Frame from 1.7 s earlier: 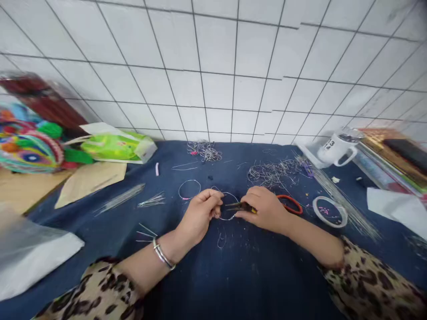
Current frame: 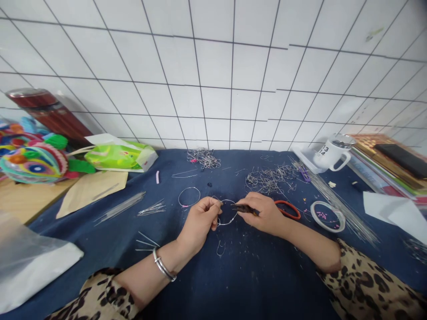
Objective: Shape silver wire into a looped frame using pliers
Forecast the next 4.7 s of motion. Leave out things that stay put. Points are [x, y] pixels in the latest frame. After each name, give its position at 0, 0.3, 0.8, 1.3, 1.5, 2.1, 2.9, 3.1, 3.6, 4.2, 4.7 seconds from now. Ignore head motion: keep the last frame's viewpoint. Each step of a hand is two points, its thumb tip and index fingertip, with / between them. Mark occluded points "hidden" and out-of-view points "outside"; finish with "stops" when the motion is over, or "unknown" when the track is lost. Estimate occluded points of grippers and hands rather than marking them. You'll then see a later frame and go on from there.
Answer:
silver wire loop: [227, 212] [227, 212] [230, 216] [235, 227] [237, 230] [233, 222] [234, 224] [233, 223] [233, 223] [233, 222] [236, 223]
left hand: [222, 202]/[221, 207] [223, 202]/[221, 208] [225, 206]/[224, 211] [233, 214]/[229, 218] [233, 216]/[230, 220] [229, 209]/[226, 214] [229, 210]/[227, 216] [229, 210]/[226, 215] [228, 211]/[225, 216] [228, 210]/[226, 216] [230, 212]/[233, 205]
right hand: [242, 213]/[237, 207] [242, 212]/[239, 208] [242, 210]/[242, 207] [241, 210]/[241, 207] [240, 211]/[240, 209] [250, 213]/[255, 209] [247, 212]/[254, 208] [247, 212]/[255, 209] stops

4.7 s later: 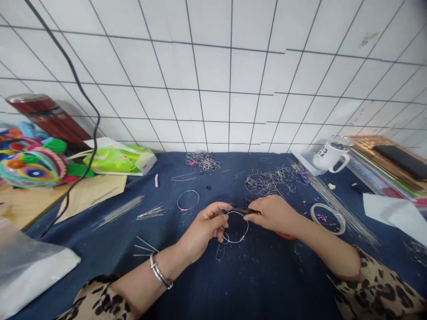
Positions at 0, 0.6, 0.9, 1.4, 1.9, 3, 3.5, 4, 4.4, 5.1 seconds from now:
black and yellow pliers: [248, 212] [246, 212] [245, 213] [245, 212] [244, 213] [236, 215] [234, 217] [244, 220] [243, 228] [248, 225]
silver wire loop: [236, 227] [237, 229] [236, 229] [235, 227] [233, 228] [224, 223] [224, 229] [224, 230] [223, 232] [230, 239]
left hand: [229, 215]/[232, 208] [230, 214]/[227, 217] [231, 217]/[232, 218] [229, 214]/[230, 218] [226, 212]/[227, 217] [218, 208]/[221, 214] [220, 211]/[227, 215] [220, 211]/[224, 216] [220, 214]/[223, 219] [223, 221]/[228, 223]
right hand: [246, 217]/[256, 215] [246, 218]/[254, 217] [245, 219]/[254, 217] [246, 219]/[255, 216] [244, 219]/[253, 217] [233, 216]/[229, 219] [232, 222]/[229, 222] [242, 228]/[243, 228] [239, 236]/[241, 229] [245, 233]/[248, 230]

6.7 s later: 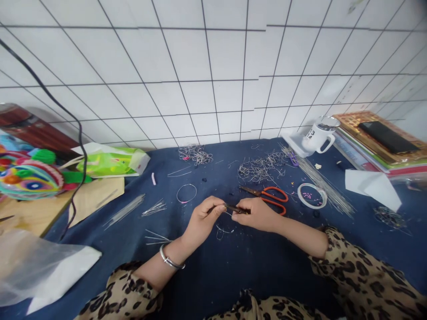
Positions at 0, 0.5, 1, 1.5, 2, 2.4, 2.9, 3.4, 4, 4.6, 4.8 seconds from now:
right hand: [235, 217]/[238, 219] [237, 215]/[237, 218] [237, 215]/[238, 218] [241, 215]/[249, 213] [240, 215]/[247, 214] [239, 216]/[246, 215] [238, 219]/[246, 215] [236, 220]/[245, 217] [235, 218]/[245, 216] [236, 213]/[246, 213] [236, 213]/[247, 213]

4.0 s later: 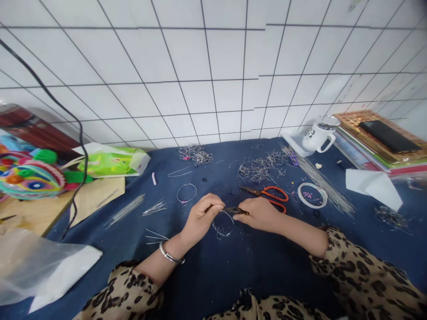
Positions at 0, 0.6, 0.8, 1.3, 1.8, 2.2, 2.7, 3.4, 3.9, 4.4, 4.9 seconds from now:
silver wire loop: [223, 223] [227, 220] [227, 218] [226, 217] [224, 219] [225, 221] [226, 218] [226, 215] stops

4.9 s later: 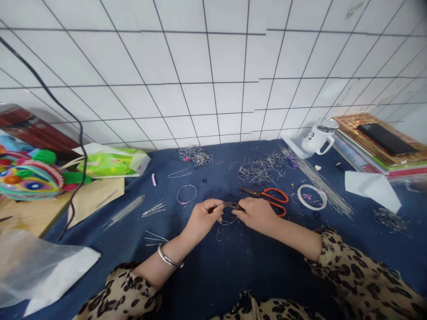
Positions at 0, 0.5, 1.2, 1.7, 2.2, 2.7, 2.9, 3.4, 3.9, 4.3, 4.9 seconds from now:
black and yellow pliers: [238, 207] [242, 205] [244, 208] [243, 213] [242, 216] [242, 215] [242, 213] [238, 211] [240, 207] [237, 210] [244, 204]
silver wire loop: [228, 214] [227, 213] [229, 228] [228, 233] [227, 236] [226, 236] [228, 232] [230, 231] [230, 230] [228, 230] [229, 223]
left hand: [225, 206]/[227, 208] [223, 205]/[227, 206] [227, 216]/[230, 219] [227, 221]/[230, 224] [227, 223]/[229, 226] [226, 222]/[229, 226] [227, 218]/[229, 222] [230, 219]/[232, 224] [227, 211]/[228, 215] [225, 208]/[225, 214] [228, 210]/[228, 210]
right hand: [235, 212]/[244, 212] [240, 210]/[248, 208] [245, 211]/[248, 211] [243, 216]/[247, 215] [243, 217]/[246, 215] [243, 217]/[246, 215] [242, 217]/[246, 215] [232, 217]/[235, 217] [233, 213]/[235, 213] [231, 215]/[236, 217] [234, 207]/[237, 210]

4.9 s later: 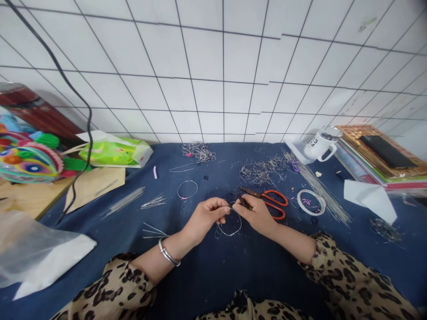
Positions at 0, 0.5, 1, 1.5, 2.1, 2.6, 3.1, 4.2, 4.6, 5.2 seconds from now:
black and yellow pliers: [246, 204] [245, 203] [243, 203] [246, 199] [249, 200] [250, 200] [228, 235] [238, 216] [244, 213] [249, 201]
silver wire loop: [230, 221] [227, 223] [228, 225] [231, 221] [232, 221] [233, 219] [228, 217] [234, 210] stops
left hand: [230, 208]/[229, 209] [230, 211]/[229, 214] [230, 212]/[229, 214] [228, 205]/[231, 210] [223, 200]/[230, 209] [225, 203]/[227, 209] [227, 204]/[227, 213] [229, 219]/[234, 200] [232, 223]/[237, 202] [226, 205]/[231, 205]
right hand: [236, 206]/[238, 210] [236, 206]/[240, 211] [235, 207]/[238, 212] [237, 202]/[237, 206] [239, 199]/[240, 202] [240, 199]/[239, 201] [233, 226]/[224, 226] [242, 212]/[232, 208] [242, 211]/[235, 209] [243, 204]/[240, 201]

